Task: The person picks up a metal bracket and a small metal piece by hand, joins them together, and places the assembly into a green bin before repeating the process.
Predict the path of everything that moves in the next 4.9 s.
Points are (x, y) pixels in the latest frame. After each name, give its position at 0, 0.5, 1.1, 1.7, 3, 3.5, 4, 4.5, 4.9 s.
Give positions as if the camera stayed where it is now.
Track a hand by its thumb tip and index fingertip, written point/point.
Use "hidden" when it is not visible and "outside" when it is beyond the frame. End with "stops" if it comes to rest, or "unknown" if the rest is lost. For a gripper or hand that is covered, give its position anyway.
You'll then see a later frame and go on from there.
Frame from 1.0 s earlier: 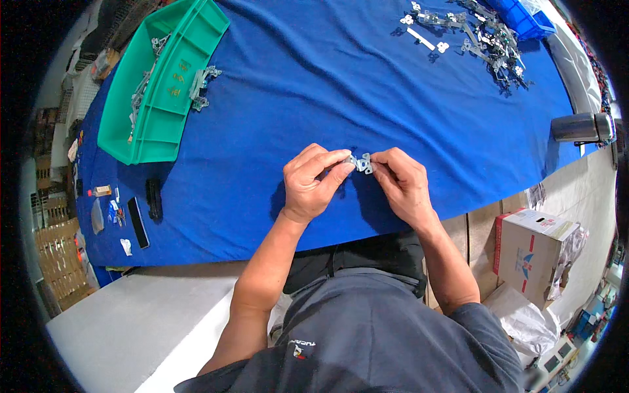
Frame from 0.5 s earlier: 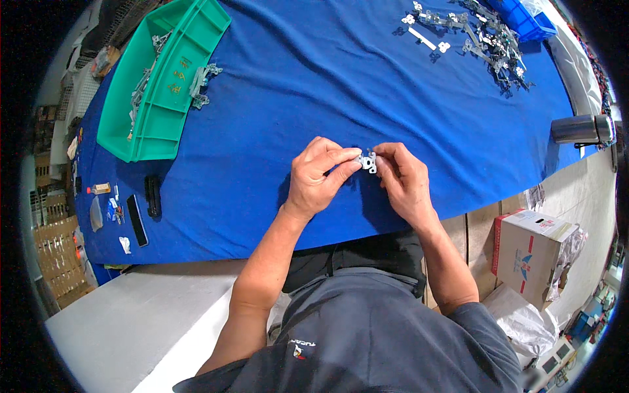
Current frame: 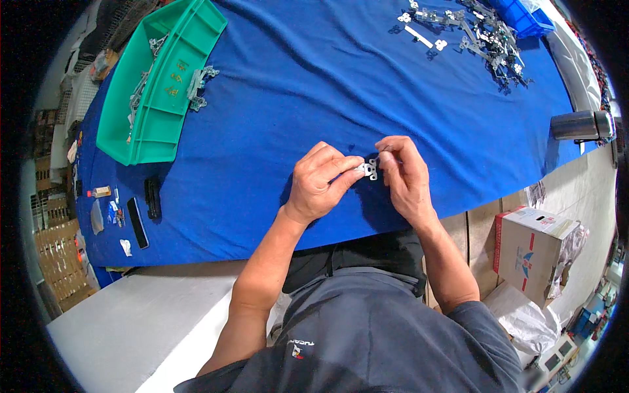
left hand: (359, 172)/(359, 161) (350, 164)/(346, 152) (357, 172)/(358, 162) (353, 165)/(353, 154) (352, 165)/(350, 153) (359, 173)/(359, 164) (349, 164)/(347, 152) stops
right hand: (383, 152)/(382, 150) (375, 161)/(373, 156) (378, 157)/(378, 152) (375, 161)/(372, 156) (374, 163)/(373, 158) (382, 154)/(383, 150) (374, 164)/(374, 158) stops

